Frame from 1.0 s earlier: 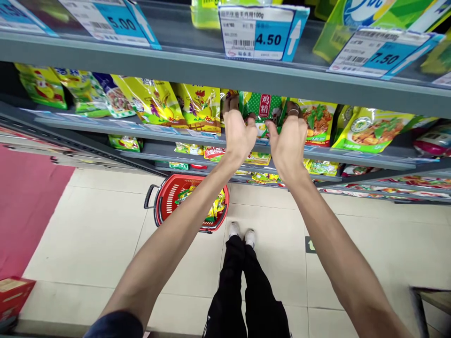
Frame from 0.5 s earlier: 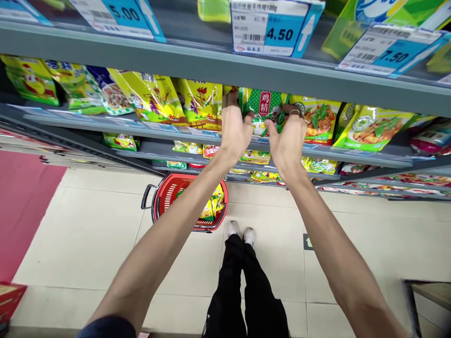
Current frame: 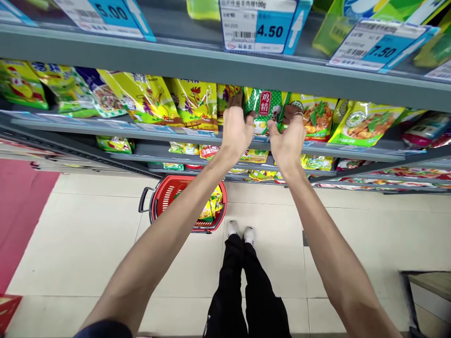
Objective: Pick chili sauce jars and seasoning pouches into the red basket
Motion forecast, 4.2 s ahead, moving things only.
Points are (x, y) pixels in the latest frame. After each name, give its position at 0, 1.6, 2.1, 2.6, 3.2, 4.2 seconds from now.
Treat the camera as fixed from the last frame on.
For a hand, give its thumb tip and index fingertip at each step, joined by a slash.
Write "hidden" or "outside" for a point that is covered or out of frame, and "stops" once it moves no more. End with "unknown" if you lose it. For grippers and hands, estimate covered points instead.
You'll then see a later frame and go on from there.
yellow chicken bouillon pouch with dark green trim: hidden (203, 206) (187, 207) (143, 215) hidden hidden
left hand: (256, 112)/(252, 102) (227, 284)/(228, 287) (174, 305)/(176, 318) (116, 287)/(130, 289) unknown

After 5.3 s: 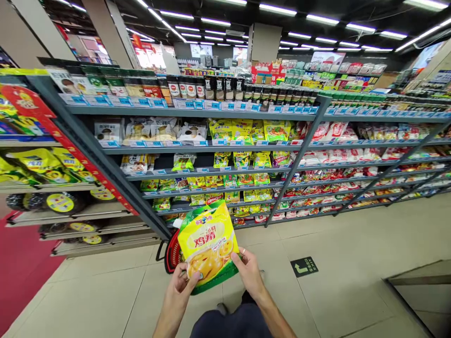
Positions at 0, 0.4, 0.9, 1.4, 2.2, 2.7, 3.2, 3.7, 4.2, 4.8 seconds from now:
yellow chicken bouillon pouch with dark green trim: (209, 246) (221, 252) (201, 271) (182, 294) (159, 294) (162, 286) (171, 292) (180, 290) (182, 287) (173, 262)
left hand: (202, 271)/(191, 269) (211, 275)/(203, 274) (192, 297)/(186, 292) (174, 314)/(186, 300) (152, 310)/(161, 304) (154, 297)/(163, 299) (163, 299)/(164, 308) (169, 302)/(173, 307) (172, 298)/(174, 305) (162, 290)/(160, 306)
right hand: (233, 252)/(227, 249) (242, 264)/(238, 258) (227, 273)/(228, 264) (215, 284)/(216, 282) (191, 285)/(196, 283) (194, 281)/(200, 280) (200, 286)/(205, 285) (208, 288)/(211, 287) (212, 285)/(213, 284) (196, 261)/(196, 264)

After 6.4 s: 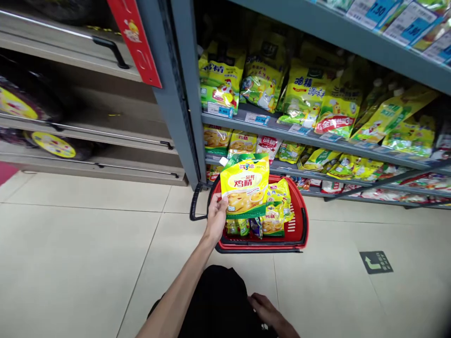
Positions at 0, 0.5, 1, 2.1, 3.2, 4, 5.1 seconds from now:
yellow chicken bouillon pouch with dark green trim: (245, 186) (245, 185) (236, 177) (257, 179) (219, 139) stops
left hand: (230, 197)/(228, 198) (231, 197)/(228, 199) (223, 191)/(220, 193) (243, 184)/(237, 185) (218, 157)/(214, 139) (213, 162)/(213, 158) (212, 156)/(211, 156)
right hand: (248, 301)/(249, 308) (266, 321)/(252, 335) unknown

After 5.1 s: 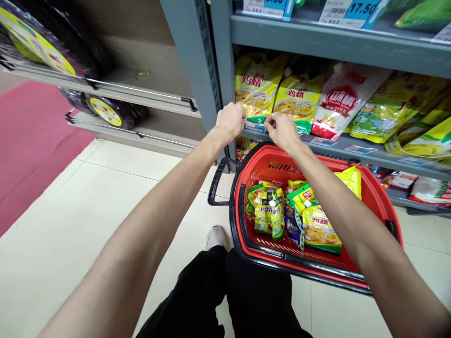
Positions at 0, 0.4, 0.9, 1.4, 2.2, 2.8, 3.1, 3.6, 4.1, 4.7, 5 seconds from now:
yellow-green spouted pouch with cartoon chicken: (275, 214) (275, 214) (275, 214) (275, 214) (275, 214) (272, 212) (269, 212) (289, 161) (309, 187) (336, 170) hidden
left hand: (244, 120)/(242, 121) (244, 122)/(243, 119) (244, 122)/(241, 123) (247, 120)/(247, 117) (257, 127)/(261, 105) (269, 219)/(271, 213) (273, 215)/(272, 213) (300, 151)/(295, 149) (332, 162)/(315, 166) (362, 150)/(340, 156) unknown
right hand: (266, 125)/(263, 128) (267, 125)/(264, 128) (267, 126)/(264, 128) (265, 124)/(262, 127) (287, 139)/(281, 131) (279, 214)/(285, 213) (275, 216)/(281, 212) (391, 190)/(372, 162) (384, 205)/(352, 192) (447, 179)/(386, 165) unknown

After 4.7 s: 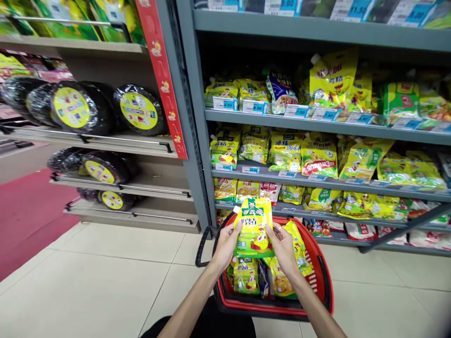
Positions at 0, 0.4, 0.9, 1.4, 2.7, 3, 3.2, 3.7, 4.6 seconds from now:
yellow-green spouted pouch with cartoon chicken: (254, 228) (255, 204) hidden hidden (228, 109) (223, 105) stops
left hand: (244, 223)/(249, 223) (232, 177)/(245, 190) unknown
right hand: (267, 228)/(264, 224) (274, 183)/(268, 189) unknown

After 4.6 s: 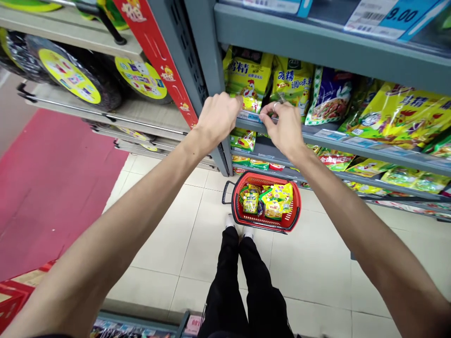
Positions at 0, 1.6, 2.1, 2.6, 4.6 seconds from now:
yellow-green spouted pouch with cartoon chicken: hidden (254, 192) (257, 189) (263, 217) (251, 90)
left hand: (249, 108)/(243, 109) (230, 272)/(232, 275) (231, 253)/(233, 257) (245, 240)/(241, 230) (250, 124)/(248, 94)
right hand: (262, 114)/(261, 116) (269, 220)/(271, 220) (252, 198)/(254, 194) (266, 225)/(263, 224) (251, 81)/(258, 92)

